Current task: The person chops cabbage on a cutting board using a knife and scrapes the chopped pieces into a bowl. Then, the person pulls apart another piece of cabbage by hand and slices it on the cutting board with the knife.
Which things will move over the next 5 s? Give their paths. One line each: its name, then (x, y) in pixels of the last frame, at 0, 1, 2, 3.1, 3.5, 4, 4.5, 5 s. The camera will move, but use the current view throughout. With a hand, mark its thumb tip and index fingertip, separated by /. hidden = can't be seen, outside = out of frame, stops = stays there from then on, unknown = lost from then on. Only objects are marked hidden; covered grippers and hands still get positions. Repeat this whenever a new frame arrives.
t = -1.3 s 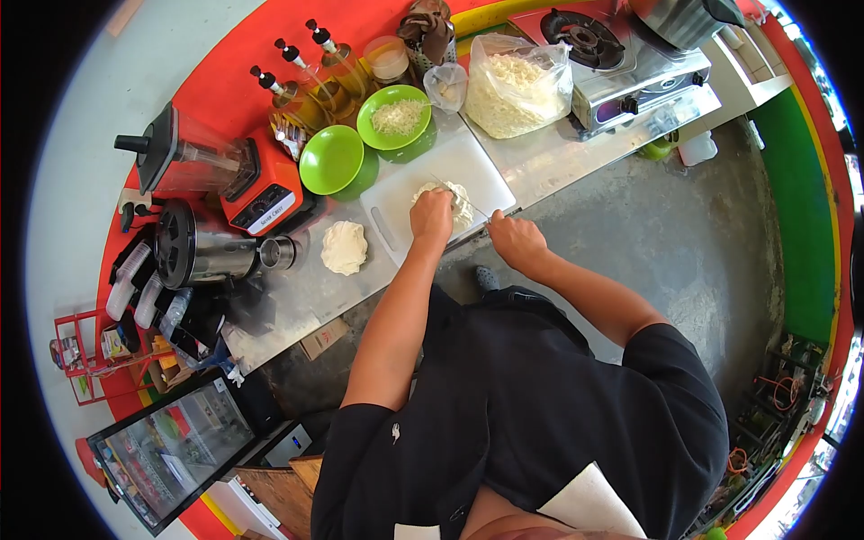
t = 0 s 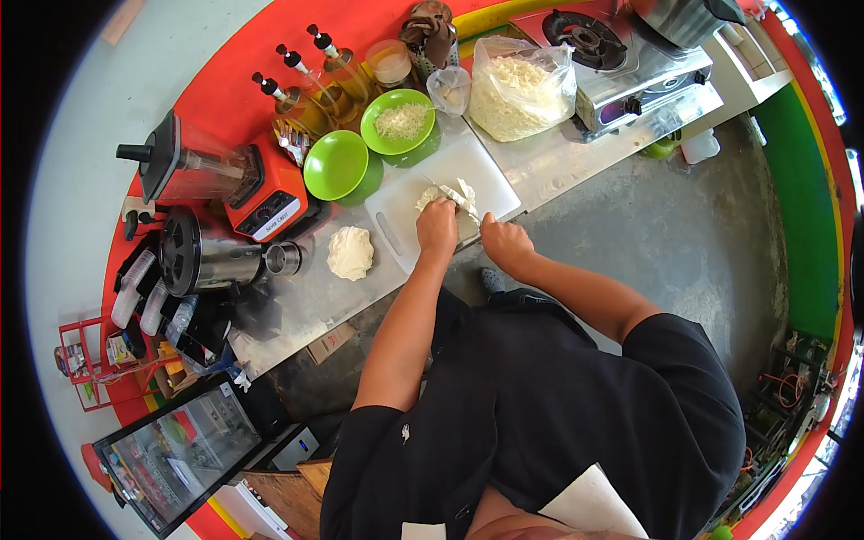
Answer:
kitchen knife: (459, 201) (455, 209) hidden (436, 193) (467, 173) (453, 165) (441, 179) (462, 172)
leafy cabbage piece: (432, 200) (435, 204) (429, 202) (403, 239) (388, 238) stops
bunch of cabbage strips: hidden (458, 195) (458, 195) (458, 195) (458, 198) (440, 204) (422, 220) (454, 195)
left hand: (450, 209)/(452, 212) (447, 210)/(444, 207) (451, 214)/(445, 211) (389, 229)/(385, 222) (440, 208)/(450, 190) (420, 220)/(428, 200) (390, 251)/(395, 236) (448, 207)/(452, 194)

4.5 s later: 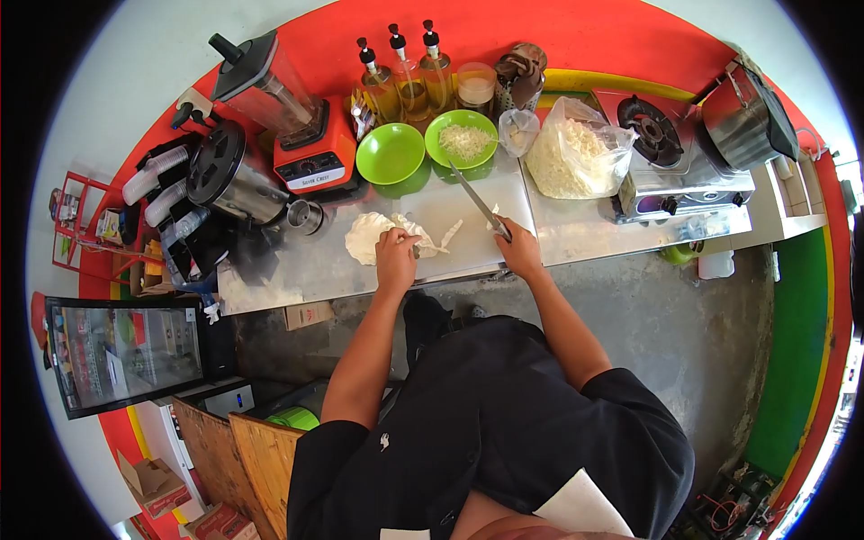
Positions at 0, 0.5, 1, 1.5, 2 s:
kitchen knife: (481, 205) (502, 207) (505, 241) (504, 245) (500, 250)
bunch of cabbage strips: (450, 235) (486, 225) (490, 223) hidden hidden
left hand: (409, 251)/(419, 240) (477, 233)/(485, 223) (489, 228)/(492, 224) (486, 229)/(490, 231) (484, 230)/(483, 229)
right hand: (497, 234)/(498, 217) (502, 246)/(505, 245) (511, 266)/(519, 271) (512, 269)/(522, 275) (504, 272)/(515, 279)

